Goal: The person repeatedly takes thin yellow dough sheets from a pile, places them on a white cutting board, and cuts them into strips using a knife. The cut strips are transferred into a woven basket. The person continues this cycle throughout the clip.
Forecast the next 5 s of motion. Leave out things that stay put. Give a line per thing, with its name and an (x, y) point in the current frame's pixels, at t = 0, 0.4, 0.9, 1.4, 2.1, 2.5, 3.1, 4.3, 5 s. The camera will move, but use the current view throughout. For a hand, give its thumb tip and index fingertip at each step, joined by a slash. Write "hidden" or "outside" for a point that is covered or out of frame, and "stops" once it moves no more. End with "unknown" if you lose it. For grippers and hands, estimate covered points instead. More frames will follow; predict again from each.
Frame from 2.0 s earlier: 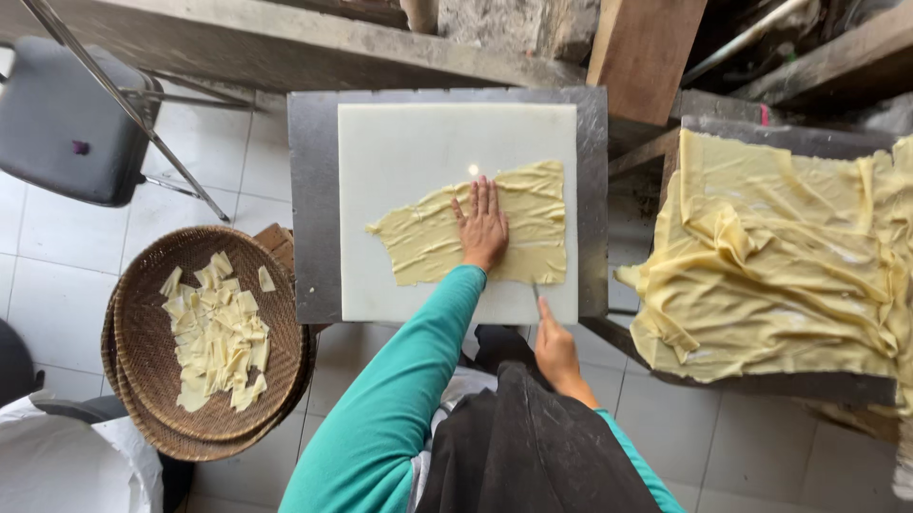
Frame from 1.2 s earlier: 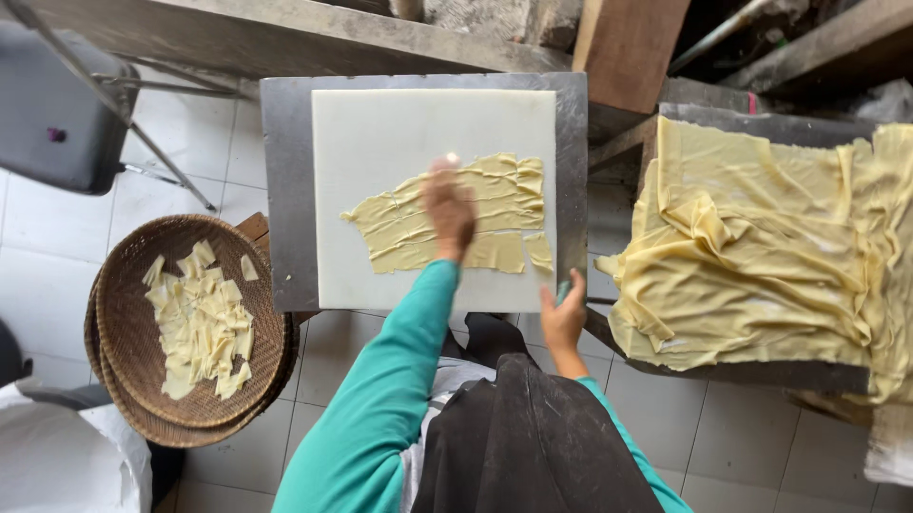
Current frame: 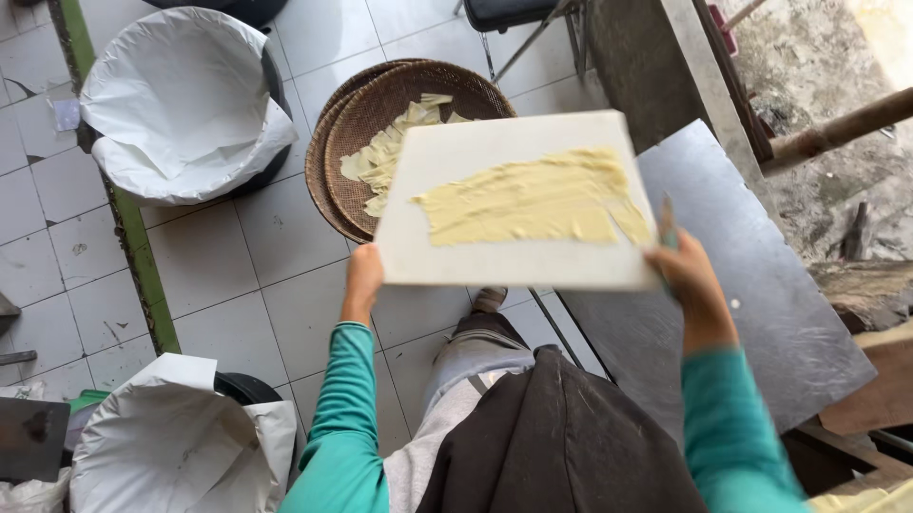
small knife with teal handle: (668, 235) (571, 171) (648, 189) (731, 445) hidden hidden outside outside outside
white cutting board: (514, 197) (456, 209) (521, 190) (680, 306) (694, 302) stops
thin yellow dough sheet: (528, 200) (424, 166) (424, 166) (424, 166) hidden hidden hidden hidden hidden
small yellow dough patch: hidden (415, 235) (459, 220) (614, 294) (621, 280) (619, 285) hidden hidden hidden
left hand: (371, 248)/(381, 255) (362, 268)/(365, 273) (394, 236)/(402, 248) (550, 257)/(544, 256) (616, 262)/(616, 264) (625, 274)/(616, 267) (585, 183)/(587, 175) outside outside
right hand: (650, 254)/(647, 239) (564, 187)/(566, 190) (638, 214)/(629, 216) (711, 430)/(723, 433) (680, 436)/(701, 439) (726, 489)/(736, 494) outside outside outside

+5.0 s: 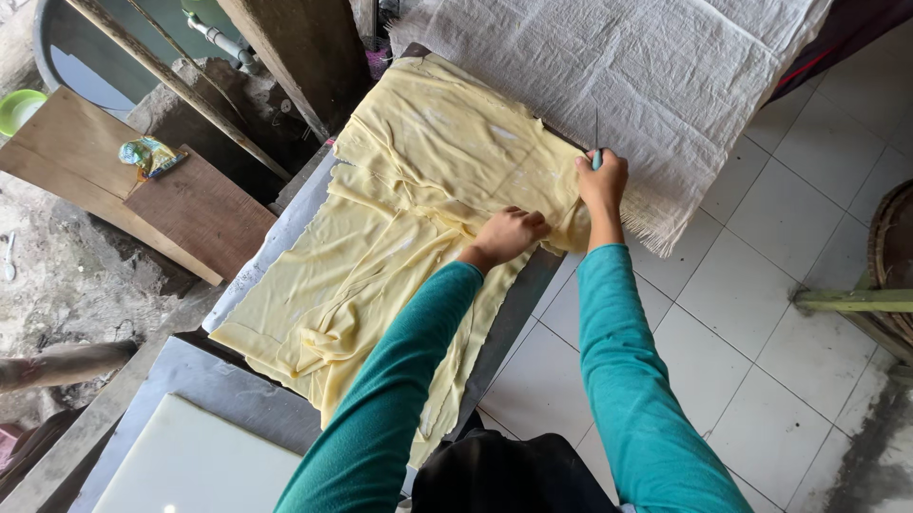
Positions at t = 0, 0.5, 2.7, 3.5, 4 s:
small knife with teal handle: (596, 151) (581, 216) (433, 216) (306, 429) (263, 486)
long thin yellow dough sheet: (528, 185) (542, 186) hidden outside (236, 467)
left hand: (540, 237)/(548, 229) (547, 191)/(545, 201) unknown
right hand: (578, 157)/(590, 159) (560, 224)/(577, 210) (402, 227)/(397, 212) (295, 438)/(298, 442) (266, 501)/(263, 487)

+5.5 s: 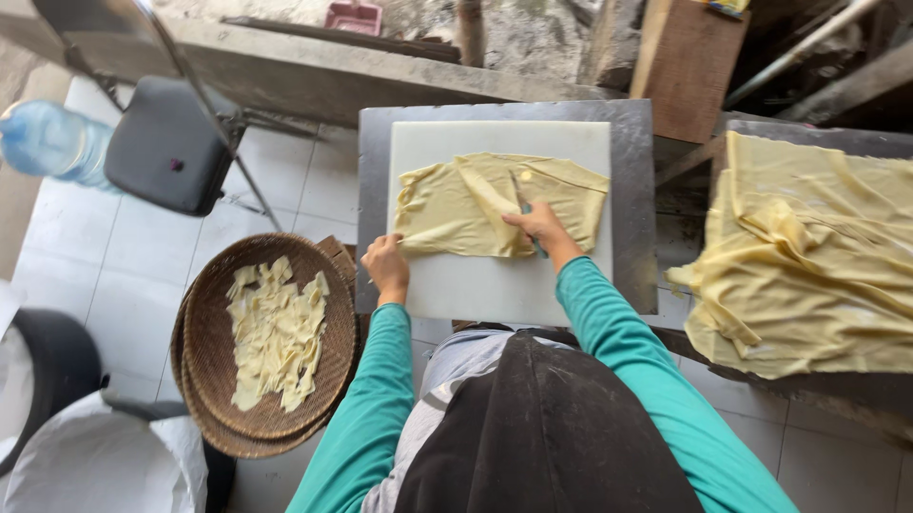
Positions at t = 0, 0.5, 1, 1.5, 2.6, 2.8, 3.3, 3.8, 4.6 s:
small knife with teal handle: (524, 207) (896, 187) outside (573, 174) (539, 195) (422, 183) (588, 194) hidden hidden
long thin yellow dough sheet: (496, 207) (479, 211) (470, 210) (487, 218) (445, 179) stops
thin yellow dough sheet: (535, 197) (711, 162) (878, 247) hidden hidden hidden hidden hidden hidden
left hand: (390, 252)/(398, 238) (388, 256)/(392, 236) (455, 198)/(443, 170) (412, 194)/(405, 181) (389, 242)/(386, 215) (400, 224)/(388, 173) (394, 222)/(392, 167) (390, 234)/(387, 171) (399, 250)/(395, 183)
right hand: (504, 209)/(513, 215) (881, 166)/(895, 171) (901, 297)/outside (561, 188)/(575, 175) (539, 210)/(537, 192) (442, 190)/(435, 186) (604, 207)/(592, 199) (421, 205)/(415, 204) (479, 224)/(470, 222)

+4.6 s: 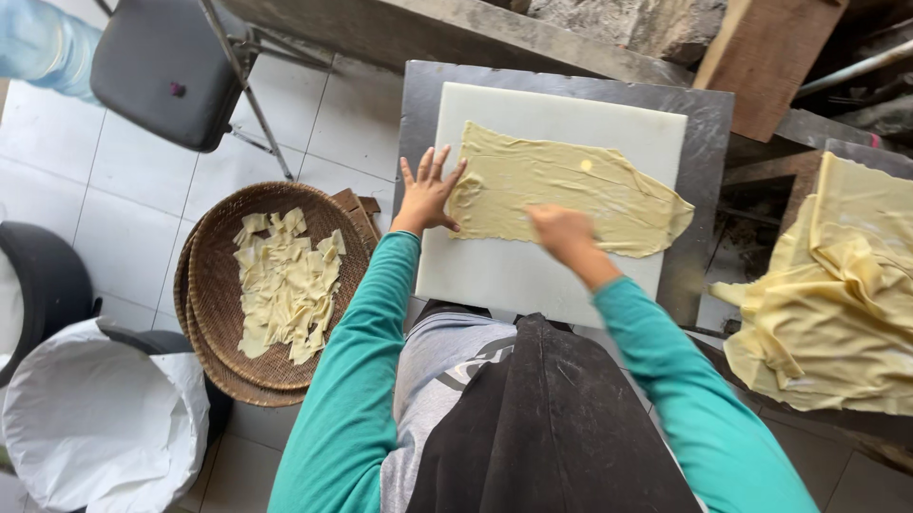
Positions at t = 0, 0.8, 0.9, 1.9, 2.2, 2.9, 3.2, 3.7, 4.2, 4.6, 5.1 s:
small knife with teal handle: hidden hidden hidden (550, 228) (592, 190) (621, 253) (620, 203) (663, 196) (629, 301) (640, 309) (645, 344)
white cutting board: (551, 204) (551, 204) (551, 204) (551, 204) (551, 204) (551, 204) (551, 204) (551, 204) (551, 204) (527, 207) (471, 286)
long thin yellow dough sheet: (568, 192) (568, 192) (568, 192) (568, 192) (568, 192) (568, 192) (568, 192) (568, 192) (568, 192) (548, 197) (469, 271)
left hand: (456, 233)/(464, 160) (471, 204)/(470, 152) (487, 188)/(485, 150) (537, 188)/(533, 155) (573, 208)/(571, 174) (591, 212)/(588, 178) (601, 212)/(601, 181) (629, 227)/(635, 194) (623, 223)/(626, 192) (403, 261)/(379, 255) (365, 320)/(376, 329)
right hand: (550, 220)/(539, 216) (634, 209)/(633, 205) (553, 182)/(550, 166) (548, 253)/(554, 222) (593, 216)/(598, 193) (613, 274)/(626, 246) (617, 233)/(624, 202) (652, 229)/(661, 205) (617, 330)/(640, 307) (623, 309)/(630, 315) (614, 350)/(621, 340)

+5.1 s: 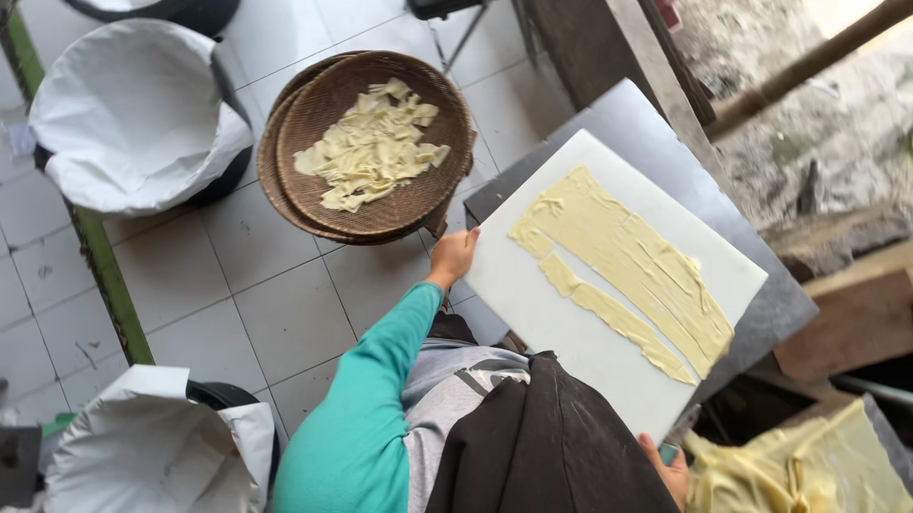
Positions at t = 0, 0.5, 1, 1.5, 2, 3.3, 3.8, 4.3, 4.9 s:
small knife with teal handle: (671, 449) (507, 119) (513, 153) (634, 345) (671, 345) (643, 276) (655, 315) (624, 265) (552, 217)
white cutting board: (613, 285) (355, 113) (347, 150) (479, 217) (601, 246) (589, 242) stops
long thin yellow dough sheet: (625, 274) (384, 116) (370, 143) (370, 143) (370, 143) hidden hidden hidden hidden
yellow dough strip: hidden hidden (389, 154) (515, 209) (611, 250) (607, 256) (600, 242) (588, 239) hidden
small square dough piece: hidden hidden (446, 146) (579, 260) (645, 318) hidden (633, 310) (607, 263) hidden
left hand: (475, 232)/(468, 247) (288, 190)/(297, 199) (288, 235)/(300, 244) (374, 243)/(381, 243) (507, 227)/(513, 197) (604, 239)/(610, 216) (605, 243)/(610, 224) (573, 239)/(572, 226) (419, 186)/(397, 160)
right hand: (641, 431)/(648, 429) (492, 121)/(497, 127) (496, 160)/(495, 169) (610, 336)/(608, 332) (658, 338)/(677, 335) (619, 284)/(641, 279) (630, 317)/(651, 313) (597, 269)/(608, 269) (538, 222)/(556, 217)

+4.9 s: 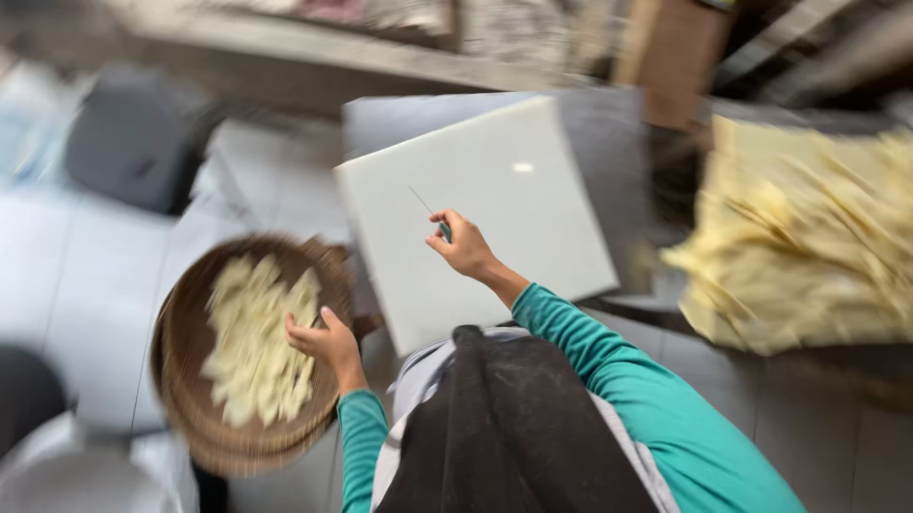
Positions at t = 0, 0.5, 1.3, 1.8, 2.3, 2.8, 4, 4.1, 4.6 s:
small knife with teal handle: (438, 222) (861, 292) outside (736, 201) (714, 152) (692, 105) (538, 141) (522, 138) (499, 171)
thin yellow dough sheet: hidden (884, 260) outside (789, 121) (622, 78) (598, 133) (491, 221) (490, 217) (486, 204)
left hand: (328, 308)/(290, 312) (733, 228)/(759, 203) outside (893, 70)/(877, 30) (660, 49)/(640, 31) (479, 76)/(484, 72) (435, 185)/(420, 166) (433, 185)/(424, 175) (412, 183)/(404, 138)
right hand: (434, 237)/(440, 219) (843, 275)/(868, 272) outside (719, 205)/(735, 177) (603, 135)/(623, 131) (673, 115)/(677, 114) (527, 150)/(547, 140) (520, 145)/(535, 139) (516, 180)/(503, 166)

